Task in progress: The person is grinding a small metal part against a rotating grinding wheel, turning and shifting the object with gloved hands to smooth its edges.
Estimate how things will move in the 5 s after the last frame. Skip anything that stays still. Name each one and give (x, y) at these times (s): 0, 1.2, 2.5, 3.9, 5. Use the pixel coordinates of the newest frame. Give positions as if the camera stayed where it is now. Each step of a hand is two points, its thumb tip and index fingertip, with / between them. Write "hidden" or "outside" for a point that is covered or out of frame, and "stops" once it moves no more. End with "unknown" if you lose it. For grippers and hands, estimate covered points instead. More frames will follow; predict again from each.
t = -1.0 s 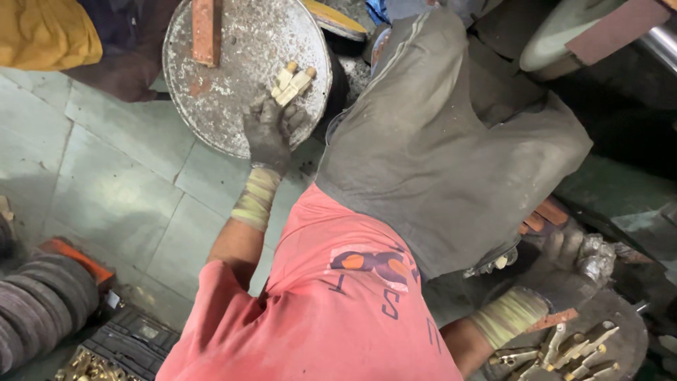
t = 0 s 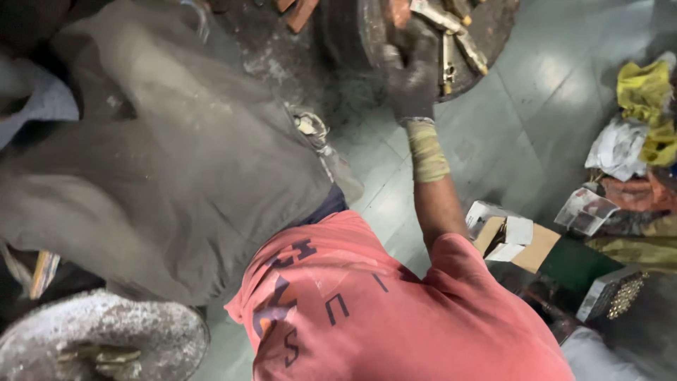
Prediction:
brass metal part: (436, 16) (187, 168) (95, 64) (123, 153) (157, 174)
reddish-brown polishing compound bar: (399, 12) (399, 12) (163, 115) (407, 43) (389, 94)
left hand: (101, 183)/(64, 174) (136, 208)/(118, 174) (79, 98)/(62, 87) (81, 191)/(66, 168) (57, 213)/(90, 166)
right hand: (390, 52)/(407, 31) (222, 114)/(194, 127) (161, 68)/(132, 77) (386, 45)/(416, 18) (180, 183)/(156, 152)

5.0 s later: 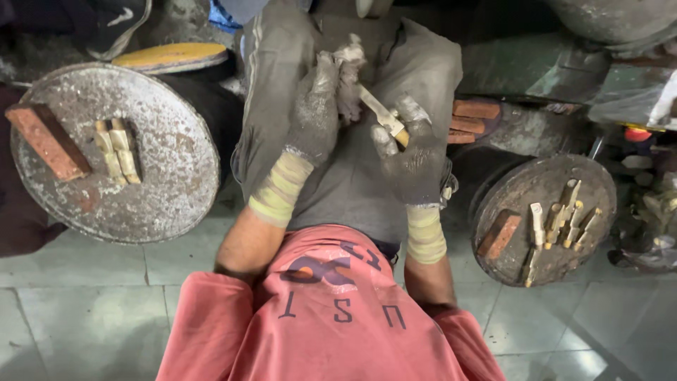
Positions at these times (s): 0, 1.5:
brass metal part: (383, 115) (394, 53)
left hand: (322, 65)/(353, 69) (367, 42)/(375, 46)
right hand: (383, 133)/(408, 109) (399, 55)/(407, 45)

